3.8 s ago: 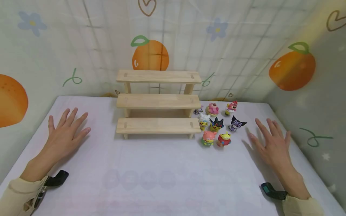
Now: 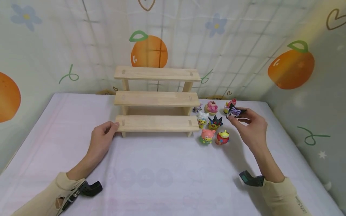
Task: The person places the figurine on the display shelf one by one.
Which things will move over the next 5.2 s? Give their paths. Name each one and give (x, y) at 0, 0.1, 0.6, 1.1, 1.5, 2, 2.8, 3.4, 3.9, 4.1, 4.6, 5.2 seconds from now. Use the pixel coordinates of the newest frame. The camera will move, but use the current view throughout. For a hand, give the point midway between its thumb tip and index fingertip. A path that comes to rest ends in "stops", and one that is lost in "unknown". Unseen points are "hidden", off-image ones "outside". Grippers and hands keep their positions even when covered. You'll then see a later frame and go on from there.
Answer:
black and purple Kuromi figurine: (235, 112) (234, 111) (221, 102) (204, 98) (193, 96) (186, 95) (164, 93) (140, 92) (128, 92) (125, 92) stops
right hand: (241, 112) (239, 112) (227, 103) (211, 99) (202, 98) (196, 98) (175, 96) (153, 95) (141, 95) (139, 95) stops

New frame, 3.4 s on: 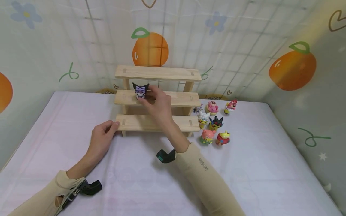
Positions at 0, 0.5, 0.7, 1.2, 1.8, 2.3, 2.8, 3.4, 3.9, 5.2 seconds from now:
black and purple Kuromi figurine: (141, 91) (128, 91) (126, 91) stops
right hand: (154, 95) (142, 95) (140, 94) (138, 95) (138, 95) (142, 96) (160, 96) (182, 96) (213, 95) (243, 103)

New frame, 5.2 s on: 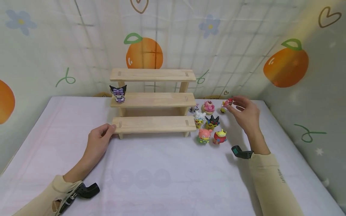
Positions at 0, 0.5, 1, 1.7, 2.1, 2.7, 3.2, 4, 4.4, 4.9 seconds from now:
pink bear figurine with red hat: (227, 105) (227, 105) (228, 105) (227, 94) (213, 92) (196, 93) (194, 93) (173, 93) (161, 92) (144, 92)
right hand: (239, 102) (234, 106) (235, 105) (233, 96) (220, 95) (205, 96) (203, 98) (184, 98) (172, 97) (157, 97)

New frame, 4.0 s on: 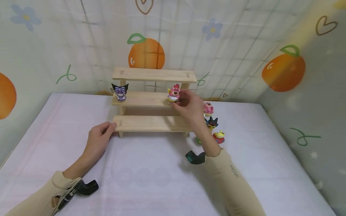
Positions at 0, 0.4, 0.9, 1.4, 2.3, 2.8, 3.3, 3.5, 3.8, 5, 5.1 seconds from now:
pink bear figurine with red hat: (174, 94) (162, 92) (145, 91) (140, 91) stops
right hand: (185, 98) (173, 97) (157, 97) (153, 97) (160, 98) (180, 99) (214, 96) (226, 98) (230, 103) (228, 134) (227, 136)

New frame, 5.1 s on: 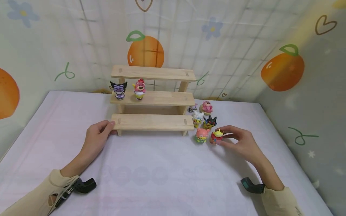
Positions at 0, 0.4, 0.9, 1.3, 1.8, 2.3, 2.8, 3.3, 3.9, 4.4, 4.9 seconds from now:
green alien figurine in red outfit: (217, 136) (218, 136) (224, 128) (226, 119) (211, 107) (200, 97) (190, 95) (176, 93) (164, 91) stops
right hand: (226, 135) (225, 136) (232, 129) (232, 121) (219, 109) (207, 100) (199, 99) (185, 98) (174, 96) (175, 96) (189, 96)

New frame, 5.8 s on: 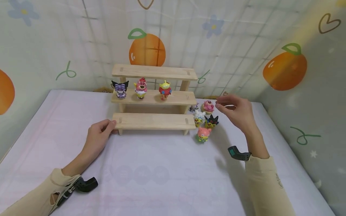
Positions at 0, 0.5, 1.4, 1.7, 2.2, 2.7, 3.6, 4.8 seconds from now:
Pikachu figurine with black hood: (211, 121) (211, 121) (215, 119) (221, 112) (216, 104) (207, 100) (191, 96) (185, 93)
right hand: (225, 103) (223, 118) (224, 121) (228, 115) (223, 108) (215, 104) (202, 98) (213, 96)

